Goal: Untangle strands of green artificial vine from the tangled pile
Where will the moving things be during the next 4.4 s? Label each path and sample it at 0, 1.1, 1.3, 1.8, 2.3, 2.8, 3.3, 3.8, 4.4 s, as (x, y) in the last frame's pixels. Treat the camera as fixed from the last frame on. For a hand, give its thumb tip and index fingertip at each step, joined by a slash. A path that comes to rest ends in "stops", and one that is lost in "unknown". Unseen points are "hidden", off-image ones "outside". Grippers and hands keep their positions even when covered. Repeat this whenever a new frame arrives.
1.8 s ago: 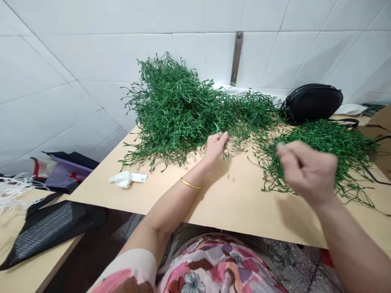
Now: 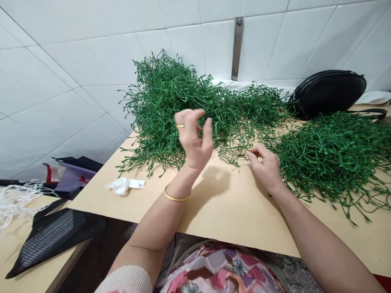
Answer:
green artificial vine strand: (235, 155) (241, 160) (241, 160) (243, 159) (245, 162) (246, 165) (245, 166) (244, 163) (258, 168)
left hand: (213, 122)/(210, 116) (245, 154)/(241, 158) (245, 155)/(244, 159) (246, 156)/(244, 160) (244, 160)/(242, 163) (245, 164)/(242, 163) (243, 168)/(243, 163) (247, 156)/(241, 159) (256, 169)/(251, 170)
right hand: (248, 153)/(249, 157) (248, 154)/(246, 155) (245, 154)/(244, 154) (244, 159)/(248, 158) (249, 160)/(248, 158) (248, 160)/(243, 158) (248, 160)/(244, 158) (246, 159)/(246, 156) (265, 161)/(263, 166)

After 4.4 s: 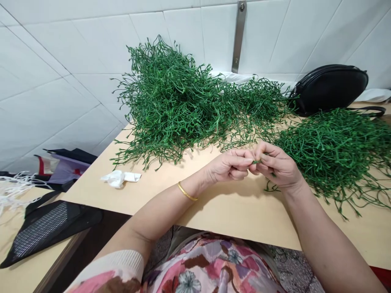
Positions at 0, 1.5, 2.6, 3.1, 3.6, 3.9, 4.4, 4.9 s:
tangled green artificial vine sprig: hidden hidden (231, 150) (227, 157) (231, 160) (229, 160) (241, 154) (231, 160)
left hand: (253, 163)/(248, 165) (227, 112)/(231, 113) (228, 152)/(232, 141) (221, 142)/(222, 134) (237, 144)/(238, 143) (229, 152)/(227, 152) (223, 150)/(224, 150) (213, 142)/(211, 142)
right hand: (262, 155)/(259, 160) (262, 167)/(260, 163) (235, 147)/(234, 152) (227, 153)/(229, 159) (241, 149)/(237, 150) (232, 141)/(232, 145) (244, 141)/(248, 137) (238, 145)/(237, 146)

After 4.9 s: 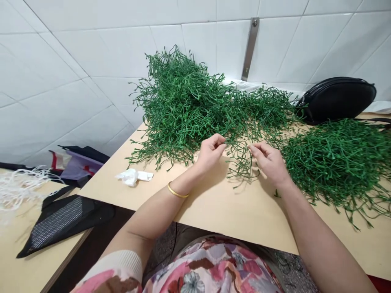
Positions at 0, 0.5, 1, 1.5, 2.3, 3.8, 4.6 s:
tangled green artificial vine sprig: (243, 164) (244, 163) (245, 165) (247, 158) (249, 145) (250, 160) (236, 157)
left hand: (225, 146)/(224, 145) (238, 155)/(238, 145) (242, 158)/(237, 159) (227, 139)/(229, 143) (242, 152)/(237, 160) (249, 160)/(248, 160) (243, 149)/(236, 153)
right hand: (249, 150)/(248, 151) (247, 156)/(253, 153) (248, 151)/(251, 153) (253, 151)/(251, 155) (260, 152)/(255, 144) (254, 149)/(253, 152) (254, 154)/(249, 148)

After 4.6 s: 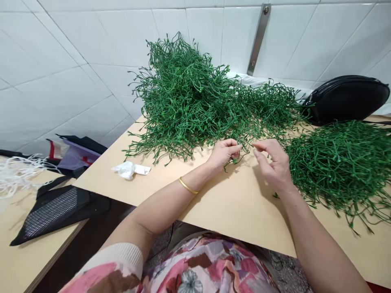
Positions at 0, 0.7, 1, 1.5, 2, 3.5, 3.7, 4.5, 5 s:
tangled green artificial vine sprig: (237, 155) (241, 156) (236, 154) (237, 160) (237, 156) (240, 165) (238, 163) (238, 164) (243, 167)
left hand: (245, 147)/(237, 150) (249, 153)/(245, 153) (244, 147)/(238, 148) (245, 153)/(238, 152) (244, 146)/(237, 148) (247, 151)/(237, 156) stops
right hand: (257, 153)/(251, 147) (251, 156)/(249, 155) (249, 158)/(247, 160) (251, 157)/(246, 151) (253, 156)/(249, 156) (245, 156)/(247, 160) (246, 155)/(249, 163) (243, 159)/(249, 169) (254, 145)/(247, 156)

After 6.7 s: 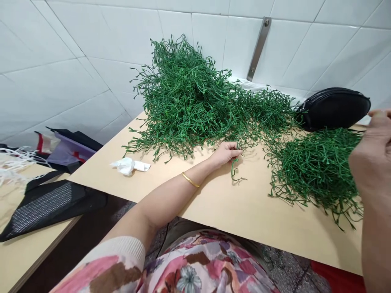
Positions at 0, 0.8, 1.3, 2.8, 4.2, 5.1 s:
left hand: (244, 152)/(236, 154) (246, 150)/(238, 154) (248, 154)/(240, 156) (237, 142)/(234, 145) (243, 152)/(238, 149) (244, 156)/(240, 153)

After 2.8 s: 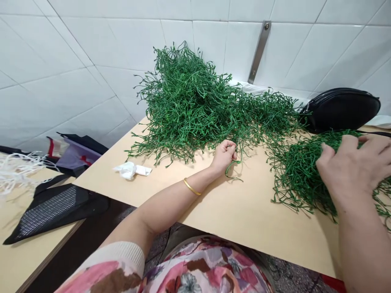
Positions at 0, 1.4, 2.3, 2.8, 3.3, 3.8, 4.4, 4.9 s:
left hand: (238, 146)/(236, 149) (244, 156)/(239, 153) (245, 160)/(241, 157) (246, 154)/(239, 157) (251, 160)/(243, 162) (253, 156)/(246, 160) (253, 150)/(249, 155) (247, 159)/(243, 157)
right hand: (316, 148)/(325, 136) (244, 160)/(245, 162) (243, 160)/(238, 158) (244, 158)/(244, 164) (253, 167)/(257, 178) (247, 156)/(253, 165) (257, 148)/(256, 160) (248, 155)/(249, 163)

